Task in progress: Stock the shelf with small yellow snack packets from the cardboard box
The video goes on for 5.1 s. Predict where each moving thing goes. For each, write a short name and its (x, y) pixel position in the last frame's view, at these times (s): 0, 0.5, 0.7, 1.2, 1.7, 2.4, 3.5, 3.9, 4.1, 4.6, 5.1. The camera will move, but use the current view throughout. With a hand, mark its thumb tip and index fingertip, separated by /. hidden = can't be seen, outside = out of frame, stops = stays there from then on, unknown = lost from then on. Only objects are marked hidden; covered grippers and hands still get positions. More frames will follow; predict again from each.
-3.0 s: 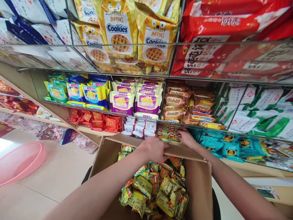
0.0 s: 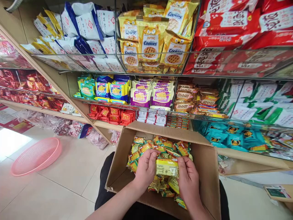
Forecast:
open cardboard box: (163, 171) (163, 171) (163, 171) (163, 171) (162, 168) (164, 155) (162, 167) (160, 167) (162, 170) stops
small yellow snack packet: (167, 167) (169, 167) (167, 168) (168, 166) (198, 130) hidden hidden hidden hidden hidden hidden
small yellow snack packet: hidden hidden hidden hidden hidden hidden hidden (177, 174) (179, 172) (168, 159) (166, 163)
left hand: (156, 152)/(160, 155) (162, 153)/(169, 159) (165, 163)/(164, 150) (166, 163)/(163, 149) (164, 139)/(169, 134) (160, 137)/(169, 133) (165, 141)/(168, 136) (169, 146)/(176, 135) (169, 166)/(171, 148) (160, 151)/(164, 155) (156, 150)/(152, 159)
right hand: (179, 159)/(177, 161) (179, 174)/(174, 172) (181, 177)/(178, 170) (174, 172)/(176, 157) (204, 134)/(205, 131) (185, 133)/(187, 132) (176, 177)/(172, 159) (180, 176)/(178, 170) (184, 177)/(186, 165) (179, 154)/(177, 160) (178, 160)/(177, 160)

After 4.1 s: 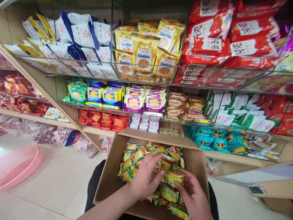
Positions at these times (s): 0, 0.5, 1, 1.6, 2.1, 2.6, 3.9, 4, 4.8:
open cardboard box: (153, 174) (153, 174) (153, 174) (153, 174) (153, 174) (157, 174) (161, 164) (161, 164) (159, 170)
small yellow snack packet: (173, 178) (162, 166) (160, 170) (163, 165) (166, 166) (190, 133) hidden hidden hidden
left hand: (163, 172)/(164, 155) (154, 158)/(157, 162) (150, 157)/(146, 166) (158, 160)/(158, 159) (166, 166)/(164, 153) (159, 148)/(165, 145) (162, 145)/(167, 141) stops
right hand: (177, 183)/(179, 171) (172, 160)/(170, 166) (171, 165)/(170, 166) (171, 182)/(168, 181) (169, 175)/(168, 167) (192, 136)/(191, 132) (167, 137)/(168, 135) (167, 135)/(167, 134) (198, 143)/(197, 140)

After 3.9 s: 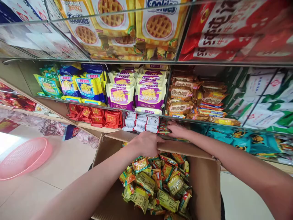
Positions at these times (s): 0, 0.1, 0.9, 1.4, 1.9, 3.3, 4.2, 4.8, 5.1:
open cardboard box: (156, 180) (156, 180) (154, 186) (149, 191) (142, 216) (149, 189) (153, 179) (153, 184) (150, 195)
small yellow snack packet: hidden hidden hidden (176, 155) (164, 192) (202, 142) hidden hidden hidden
left hand: (159, 153)/(166, 146) (160, 152)/(166, 145) (162, 152)/(165, 143) (162, 156)/(163, 145) (167, 184)/(164, 183) (162, 154)/(162, 150) (160, 150)/(166, 146) (161, 149)/(166, 146) (163, 151)/(165, 147)
right hand: (168, 134)/(169, 132) (168, 132)/(168, 131) (213, 160)/(212, 155) (174, 168)/(169, 161) (177, 200)/(173, 180) (207, 148)/(207, 143) (169, 134)/(168, 131) (185, 127)/(182, 131) (194, 198)/(189, 192)

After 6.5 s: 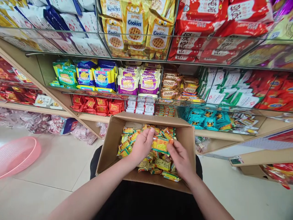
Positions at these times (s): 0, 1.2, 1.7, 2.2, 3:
open cardboard box: (147, 152) (153, 147) (156, 143) (153, 146) (149, 147)
left hand: (155, 130)/(159, 137) (150, 125)/(149, 122) (150, 124)/(151, 120) (149, 123)/(150, 120) (146, 134)/(152, 126)
right hand: (166, 146)/(163, 145) (171, 106)/(171, 108) unknown

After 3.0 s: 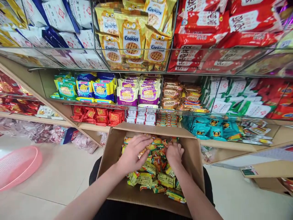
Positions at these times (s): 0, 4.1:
left hand: (147, 151)/(154, 141) (151, 134)/(147, 133)
right hand: (168, 148)/(169, 145) (197, 160)/(192, 152)

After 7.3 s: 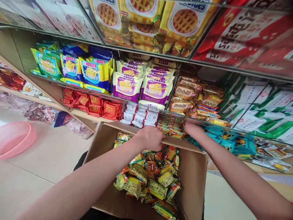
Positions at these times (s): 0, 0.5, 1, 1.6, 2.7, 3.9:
open cardboard box: (146, 174) (144, 179) (140, 190) (140, 190) (142, 176) (144, 174)
small yellow snack packet: hidden hidden hidden (151, 185) (212, 152) hidden
left hand: (160, 144)/(162, 141) (160, 147)/(161, 142) (158, 163)/(170, 154) (146, 167)/(149, 165) (167, 149)/(171, 139) (164, 146)/(162, 141)
right hand: (184, 123)/(184, 124) (178, 181)/(176, 174) (177, 170)/(173, 165) (167, 176)/(161, 181) (218, 161)/(218, 156) (182, 126)/(182, 128)

